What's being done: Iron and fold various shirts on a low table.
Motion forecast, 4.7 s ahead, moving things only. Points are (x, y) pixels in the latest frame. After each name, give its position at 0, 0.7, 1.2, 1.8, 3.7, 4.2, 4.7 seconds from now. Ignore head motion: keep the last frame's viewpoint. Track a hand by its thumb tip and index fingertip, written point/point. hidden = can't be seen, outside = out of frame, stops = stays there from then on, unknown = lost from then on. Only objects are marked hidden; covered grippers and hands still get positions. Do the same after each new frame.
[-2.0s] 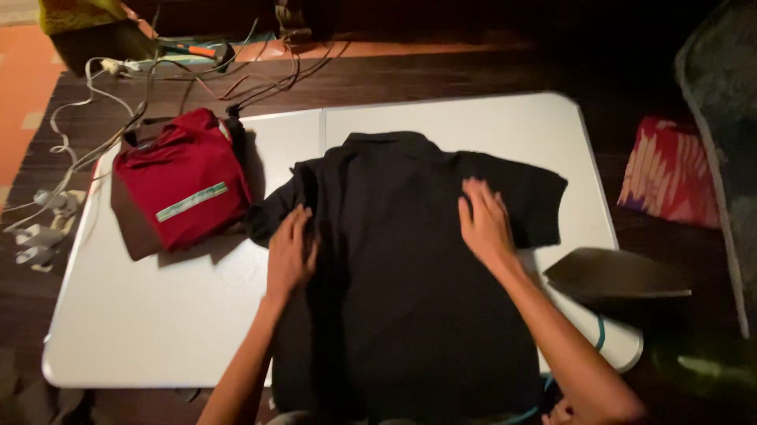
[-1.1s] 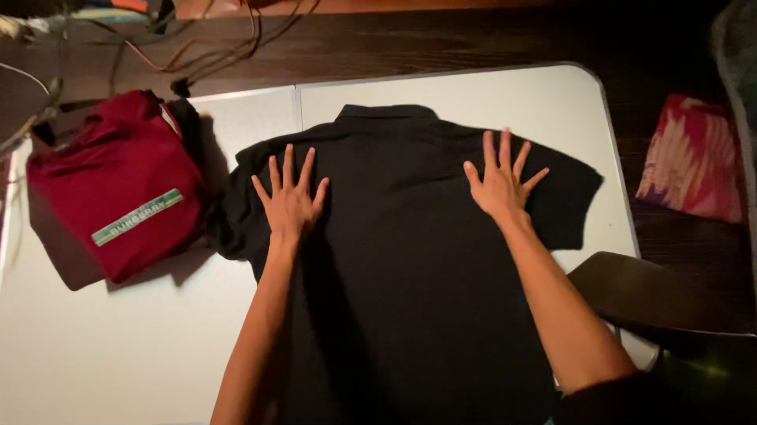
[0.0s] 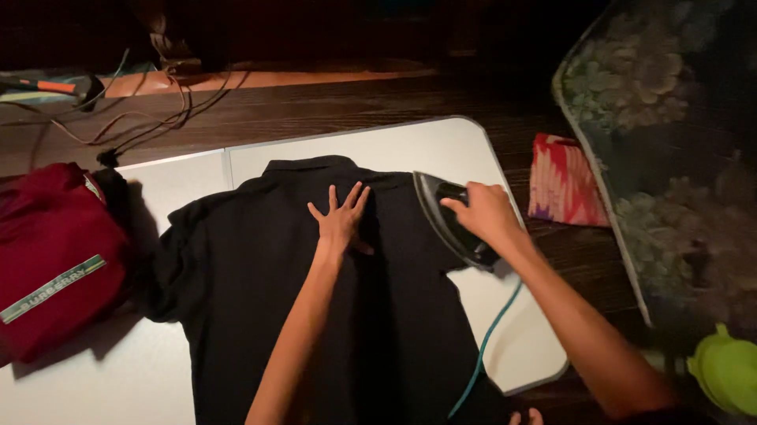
black polo shirt: (331, 301) (331, 301) (331, 301) (331, 301) (381, 312) (383, 315) (372, 311)
clothes iron with teal cord: (459, 222) (489, 223) (412, 218) (458, 224) hidden hidden (476, 303)
left hand: (367, 253)/(369, 185) (372, 251)/(372, 174) (342, 235)/(326, 179) (329, 252)/(322, 172) (400, 296)/(396, 282) (202, 277)/(193, 249) (193, 268)/(170, 238)
right hand: (442, 198)/(469, 197) (479, 196)/(504, 199) (401, 215)/(423, 203) (450, 203)/(475, 199) unknown

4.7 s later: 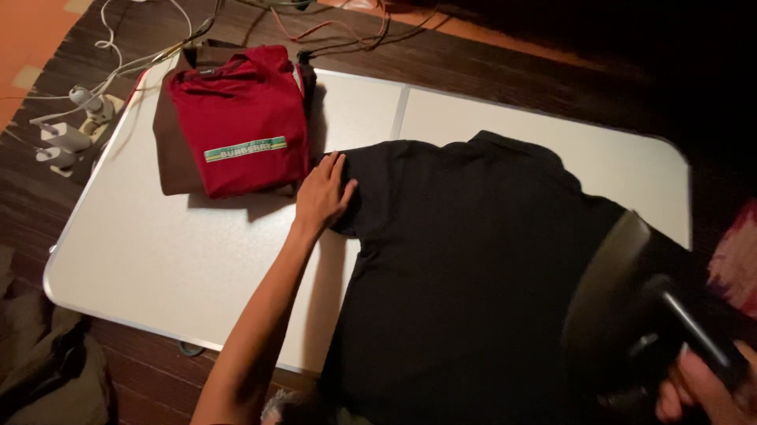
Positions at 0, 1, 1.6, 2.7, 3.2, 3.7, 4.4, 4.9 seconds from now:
clothes iron with teal cord: (645, 319) (480, 201) (499, 207) (427, 262) (387, 232) (382, 211) (383, 218) (399, 201)
left hand: (349, 189)/(342, 158) (320, 221)/(328, 168) (321, 243)/(327, 168) (321, 243)/(326, 165) (316, 233)/(324, 169) (316, 234)/(328, 165) (328, 234)/(330, 156) (322, 220)/(328, 170)
right hand: (723, 358)/(722, 369) (463, 175)/(489, 183) (488, 181)/(517, 181) (408, 272)/(428, 261) (369, 229)/(396, 223) (361, 197)/(384, 192) (357, 196)/(383, 194) (374, 175)/(400, 171)

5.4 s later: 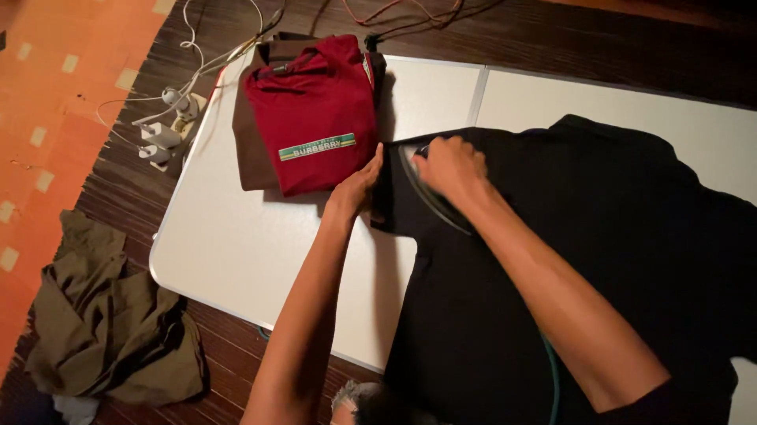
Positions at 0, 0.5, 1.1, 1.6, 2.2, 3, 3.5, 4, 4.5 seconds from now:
black polo shirt: (565, 283) (565, 283) (565, 283) (565, 283) (565, 283) (565, 283) (600, 309) (482, 284) hidden
clothes iron with teal cord: (444, 185) (537, 218) (705, 287) outside outside outside stops
left hand: (377, 213)/(380, 145) (366, 182)/(382, 142) (383, 165)/(395, 138) (626, 237)/(637, 198) (623, 234)/(630, 197) (426, 331)/(391, 302) (475, 403)/(456, 380) (364, 383)/(353, 356) outside
right hand: (413, 160)/(439, 159) (512, 184)/(541, 189) (689, 246)/(716, 261) (746, 233)/outside outside outside (417, 234)/(421, 211) (480, 37)/(465, 25) unknown

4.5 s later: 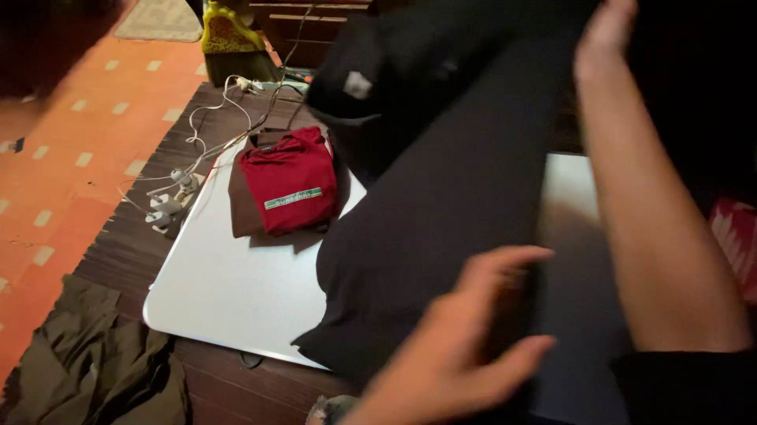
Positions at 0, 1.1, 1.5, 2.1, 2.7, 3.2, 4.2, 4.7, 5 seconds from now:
clothes iron with teal cord: (712, 387) (712, 387) (712, 387) (712, 387) (712, 387) (712, 387) (684, 360) (557, 340) (541, 342)
left hand: (550, 354)/(536, 260) (339, 380)/(345, 358) (375, 285)/(370, 262) (411, 213)/(405, 187) (386, 322)/(375, 292) (355, 371)/(344, 342) (478, 379)/(481, 350) (468, 338)/(458, 312) (466, 339)/(458, 311)

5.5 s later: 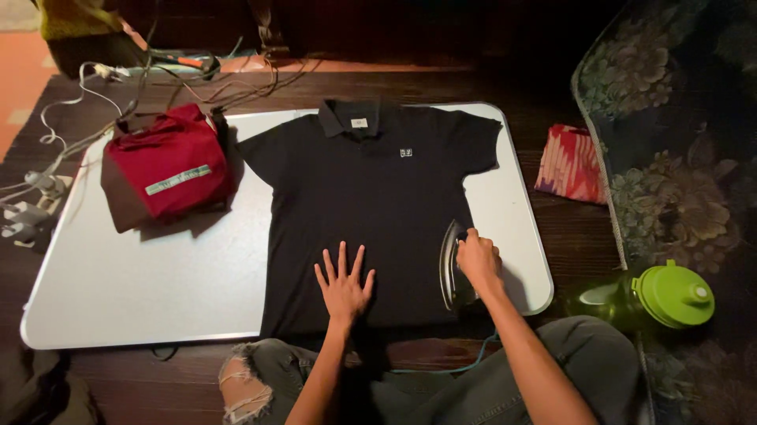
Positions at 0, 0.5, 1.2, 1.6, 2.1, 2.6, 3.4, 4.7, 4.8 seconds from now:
clothes iron with teal cord: (464, 267) (445, 262) (401, 299) (406, 270) (356, 240) (326, 279) (371, 322) (338, 319) (355, 319)
left hand: (371, 271)/(361, 246) (306, 268)/(299, 241) (285, 282)/(289, 252) (285, 317)/(277, 260) (290, 301)/(287, 265) (282, 307)/(285, 271) (279, 306)/(283, 268) (275, 297)/(273, 259) (275, 297)/(273, 260)
right hand: (459, 242)/(469, 235) (428, 245)/(443, 235) (394, 308)/(395, 288) (391, 257)/(406, 243) (344, 237)/(357, 227) (318, 289)/(328, 272) (361, 314)/(381, 298) (330, 327)/(342, 305) (350, 328)/(360, 305)

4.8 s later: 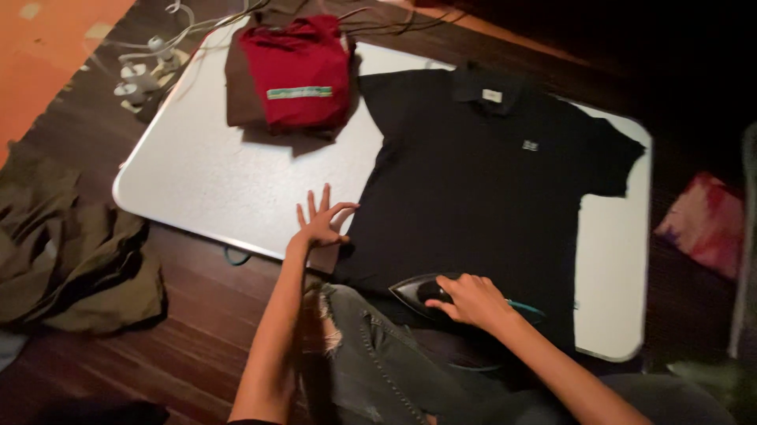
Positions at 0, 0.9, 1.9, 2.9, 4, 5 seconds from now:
clothes iron with teal cord: (438, 297) (529, 242) (427, 182) (518, 196) (593, 177) (622, 270)
left hand: (348, 246)/(356, 208) (423, 212)/(423, 186) (358, 192)/(387, 141) (427, 169)/(425, 141) (429, 170)/(427, 142) (433, 231)/(438, 210)
right hand: (429, 304)/(443, 285) (531, 213)/(554, 226) (411, 167)/(428, 162) (512, 171)/(534, 178) (598, 141)/(617, 155) (670, 289)/(665, 287)

